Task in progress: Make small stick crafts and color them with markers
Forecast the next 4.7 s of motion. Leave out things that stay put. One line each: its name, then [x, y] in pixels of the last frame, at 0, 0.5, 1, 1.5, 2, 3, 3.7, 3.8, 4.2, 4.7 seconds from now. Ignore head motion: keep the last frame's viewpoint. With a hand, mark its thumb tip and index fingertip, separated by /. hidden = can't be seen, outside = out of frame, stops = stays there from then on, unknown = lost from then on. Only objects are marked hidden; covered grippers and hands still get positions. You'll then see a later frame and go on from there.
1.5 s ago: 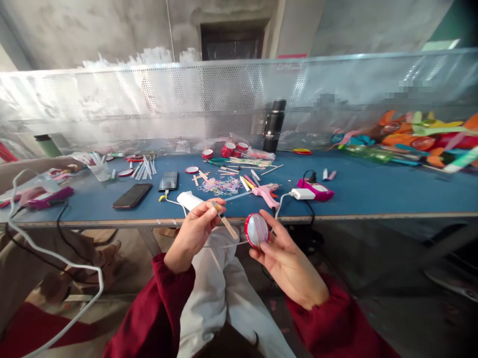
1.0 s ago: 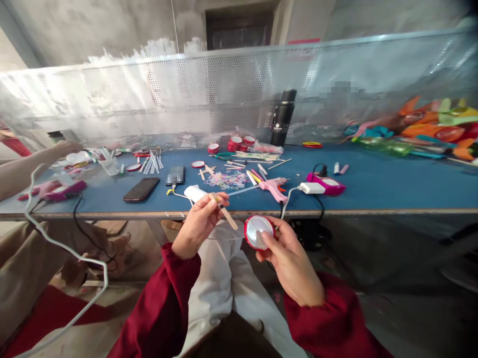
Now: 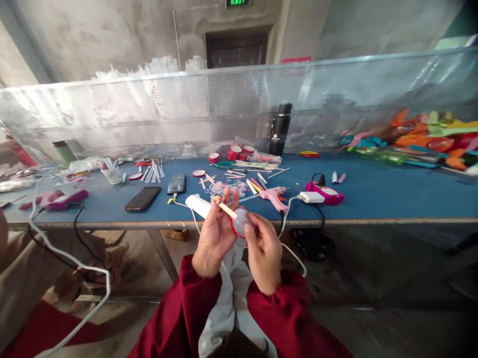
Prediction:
round white disc with red rim: [240, 223] [260, 221] [258, 231] [256, 228] [253, 229] [250, 227] [246, 224] [246, 223] [240, 221] [234, 220]
flat wooden craft stick: [227, 210] [230, 208] [239, 206] [237, 206] [236, 204] [236, 205] [233, 206] [231, 207] [229, 207] hidden
left hand: [216, 197]/[230, 199] [216, 192]/[219, 196] [233, 199]/[232, 202] [236, 202]/[235, 205] [237, 203]/[236, 205] [236, 206]/[235, 206] [244, 218]/[235, 190] [246, 220]/[233, 187] [237, 214]/[228, 183] [232, 210]/[226, 179]
right hand: [246, 226]/[247, 215] [249, 230]/[273, 210] [247, 241]/[275, 218] [243, 238]/[273, 218] [241, 239]/[272, 219] [239, 236]/[263, 216] [235, 230]/[258, 216] [235, 229]/[257, 216] [232, 230]/[251, 214] [250, 223]/[252, 211]

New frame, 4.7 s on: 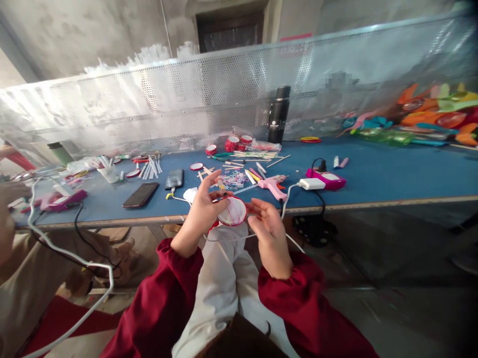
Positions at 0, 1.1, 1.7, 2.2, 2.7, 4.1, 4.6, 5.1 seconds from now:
round white disc with red rim: [232, 211] [237, 200] [229, 197] stops
left hand: [230, 201]/[222, 171] [236, 196]/[227, 174] [225, 192]/[215, 175] [226, 193]/[216, 173] [227, 196]/[221, 173] [226, 193]/[218, 170] stops
right hand: [249, 214]/[251, 201] [236, 196]/[245, 189] [250, 206]/[251, 200] [234, 210]/[232, 214] [234, 210]/[231, 217] [230, 208]/[232, 213] [252, 197]/[249, 203] [231, 211]/[229, 213]

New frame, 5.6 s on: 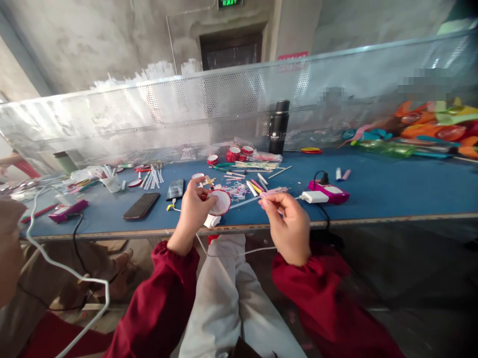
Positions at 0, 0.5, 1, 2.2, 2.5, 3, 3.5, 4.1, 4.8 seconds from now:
round white disc with red rim: [220, 202] [216, 180] [220, 182] [207, 163] [219, 174] [224, 180] hidden hidden hidden
flat wooden craft stick: [207, 186] hidden hidden [197, 158] hidden hidden hidden hidden hidden
short wooden stick piece: hidden hidden hidden hidden [236, 160] [251, 177] [252, 172] [251, 177] [243, 166]
left hand: [218, 197]/[207, 180] [219, 177]/[214, 168] [220, 179]/[217, 172] [205, 156]/[200, 158] [221, 168]/[213, 166] [223, 176]/[217, 170] [253, 172]/[257, 170] [253, 178]/[257, 174] [244, 170]/[244, 163]
right hand: [264, 200]/[262, 202] [254, 195]/[249, 197] [265, 170]/[262, 174] [213, 182]/[213, 185] [241, 168]/[240, 169] [254, 177]/[255, 181] [252, 169]/[258, 171] [251, 170]/[258, 173] [273, 202]/[284, 205]

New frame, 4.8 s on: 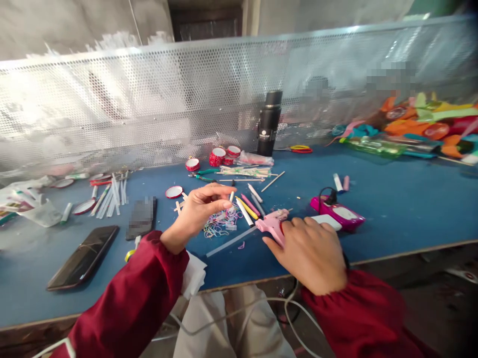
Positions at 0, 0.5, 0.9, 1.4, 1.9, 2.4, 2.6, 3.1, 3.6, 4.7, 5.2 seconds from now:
short wooden stick piece: [232, 198] [199, 176] [220, 191] [224, 198] [224, 199] [223, 198] [225, 197] [224, 197] [210, 180] [216, 212] [177, 180]
pink hot glue gun: [273, 226] [309, 173] [277, 222] [271, 225] [271, 224] [272, 224] [273, 224] [269, 226] hidden [248, 227] [248, 227]
left hand: [235, 206]/[234, 191] [202, 176]/[204, 171] [216, 197]/[224, 191] [219, 200]/[228, 194] [219, 201]/[228, 195] [219, 201]/[228, 195] [220, 202]/[228, 195] [219, 202]/[228, 195] [208, 183]/[213, 179] [209, 215]/[222, 207] [172, 185]/[183, 187]
right hand: [271, 234]/[286, 238] [311, 164]/[295, 180] [292, 227]/[266, 233] [283, 232]/[264, 239] stops

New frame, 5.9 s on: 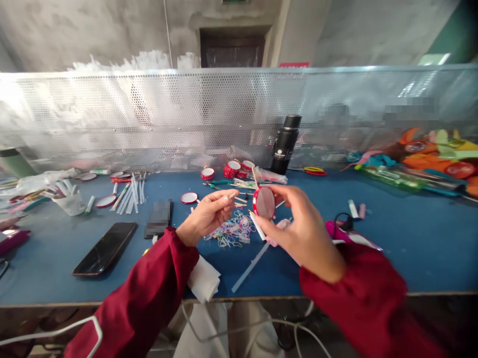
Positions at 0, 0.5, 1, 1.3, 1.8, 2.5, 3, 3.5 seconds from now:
round white disc with red rim: [264, 204] [255, 230] [253, 231] [251, 231] [249, 230] [249, 230] [250, 230] [266, 214]
flat wooden craft stick: [255, 178] [243, 204] [242, 205] [240, 205] [240, 205] [240, 204] [241, 203] [258, 194]
left hand: [230, 198]/[235, 195] [236, 202]/[235, 208] [237, 202]/[240, 204] [237, 203]/[242, 201] [235, 201]/[243, 201] [237, 201]/[236, 207] [236, 201]/[242, 200] [255, 219]/[250, 217]
right hand: [256, 210]/[264, 186] [248, 241]/[260, 211] [245, 241]/[259, 213] [244, 241]/[258, 213] [242, 240]/[255, 213] [242, 240]/[256, 212] [243, 239]/[257, 213] [259, 219]/[272, 200]

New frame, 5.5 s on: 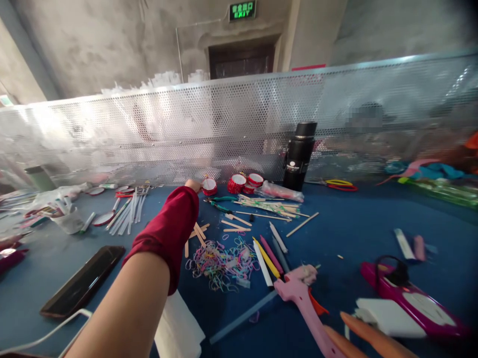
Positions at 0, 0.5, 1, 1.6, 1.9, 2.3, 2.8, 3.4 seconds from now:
folded white tissue: [178, 328] [178, 328] [178, 328] [178, 328] [174, 315] [169, 321] [179, 316] [179, 316]

